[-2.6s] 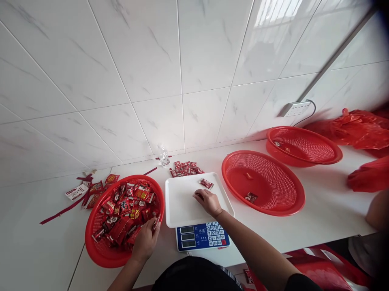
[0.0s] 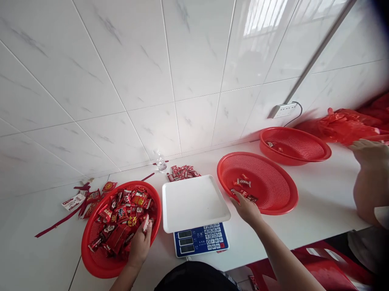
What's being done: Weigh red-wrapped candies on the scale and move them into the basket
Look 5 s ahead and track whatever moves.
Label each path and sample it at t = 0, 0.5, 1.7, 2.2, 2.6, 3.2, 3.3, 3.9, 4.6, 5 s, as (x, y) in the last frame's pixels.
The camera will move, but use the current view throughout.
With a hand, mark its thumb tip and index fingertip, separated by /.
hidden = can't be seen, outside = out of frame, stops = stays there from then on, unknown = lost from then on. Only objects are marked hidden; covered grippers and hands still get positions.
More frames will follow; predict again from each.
long red and white snack packet: (146, 224) (189, 209) (190, 204) stops
red and yellow candy packet: hidden hidden (141, 200) (140, 201) (144, 200) (176, 205) (175, 203) (181, 197) stops
left hand: (151, 223)/(151, 217) (187, 200)/(183, 198) (154, 224)/(150, 214) (145, 201)/(149, 206) (144, 200)/(148, 203) (173, 208)/(171, 217) (174, 207)/(171, 216) (180, 209)/(179, 195) (182, 223)/(179, 205) (149, 225)/(146, 220)

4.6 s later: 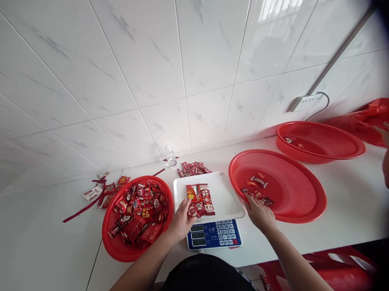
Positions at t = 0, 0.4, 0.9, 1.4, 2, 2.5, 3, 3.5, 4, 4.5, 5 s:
red and yellow candy packet: (191, 192) (191, 192) (191, 192) (191, 192) (191, 192) (191, 192) (191, 192) (191, 192) (191, 192) (201, 190) (202, 190)
small red candy packet with gold lettering: hidden hidden hidden (160, 209) (184, 200) (183, 198) (183, 198) (183, 198) (183, 198) (192, 196) (194, 197)
left hand: (195, 217)/(192, 199) (162, 217)/(160, 213) (170, 205)/(169, 205) (162, 204)/(160, 202) (187, 197)/(186, 195) (178, 218)/(173, 201) (171, 223)/(168, 211) stops
right hand: (247, 201)/(247, 195) (247, 200)/(247, 193) (246, 200)/(247, 194) (246, 199)/(247, 193) (247, 201)/(247, 194) (243, 199)/(245, 190) (208, 212)/(202, 204) (202, 199)/(200, 190) (183, 220)/(180, 205) (194, 214)/(190, 202) (227, 208)/(227, 198)

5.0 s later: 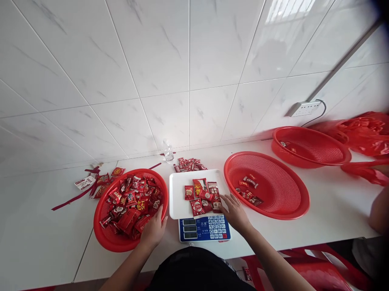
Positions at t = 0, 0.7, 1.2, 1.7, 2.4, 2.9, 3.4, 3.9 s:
long red and white snack packet: (215, 196) (213, 197) (216, 193) (216, 192) (219, 192) (214, 190) (217, 194) (218, 188)
right hand: (220, 204)/(220, 195) (218, 204)/(215, 199) (226, 200)/(223, 194) (222, 201)/(222, 192) (221, 197)/(223, 201) (210, 203)/(209, 195) (198, 209)/(194, 202) (209, 198)/(207, 191)

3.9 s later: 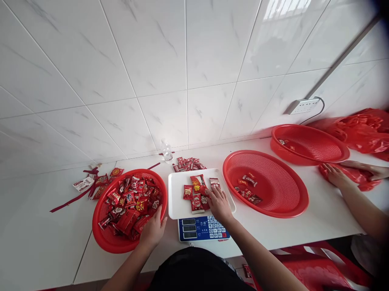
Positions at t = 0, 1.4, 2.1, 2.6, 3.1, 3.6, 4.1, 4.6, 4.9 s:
right hand: (208, 198)/(206, 190) (207, 203)/(204, 201) (203, 208)/(199, 205) (209, 203)/(208, 194) (209, 204)/(206, 195) (218, 198)/(215, 190) (220, 195)/(216, 184) (217, 190)/(218, 183) (216, 193)/(217, 184)

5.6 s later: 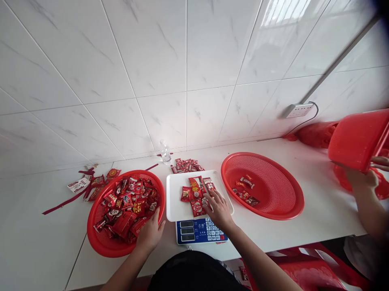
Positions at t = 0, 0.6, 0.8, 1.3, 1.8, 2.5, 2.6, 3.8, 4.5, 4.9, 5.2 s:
right hand: (204, 205)/(203, 195) (187, 209)/(185, 194) (182, 208)/(181, 194) (190, 201)/(186, 197) (208, 182)/(204, 185) (208, 182)/(207, 177) (208, 184)/(208, 177) (204, 206)/(202, 193) stops

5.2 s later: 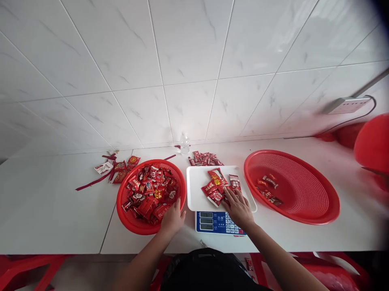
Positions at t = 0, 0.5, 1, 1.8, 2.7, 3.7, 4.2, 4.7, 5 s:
long red and white snack packet: (235, 184) (235, 184) (235, 184) (240, 186) (320, 205) stops
small dark red candy packet: (235, 200) (235, 200) (235, 200) (235, 200) (235, 200) (235, 200) (235, 200) (237, 196) (254, 194)
small red candy packet: hidden hidden hidden (229, 190) (229, 190) (254, 183) hidden hidden hidden
left hand: (183, 211)/(179, 198) (182, 209)/(177, 200) (186, 206)/(178, 195) (184, 206)/(178, 196) (184, 206)/(178, 196) (184, 206)/(178, 197) (184, 206)/(178, 196) (183, 205)/(184, 190) (218, 202)/(220, 194)
right hand: (223, 201)/(225, 189) (229, 204)/(225, 190) (234, 202)/(228, 191) (239, 197)/(238, 184) (267, 195)/(273, 186) (253, 185)/(251, 188) (238, 195)/(240, 194) (234, 199)/(233, 192) (248, 197)/(245, 196)

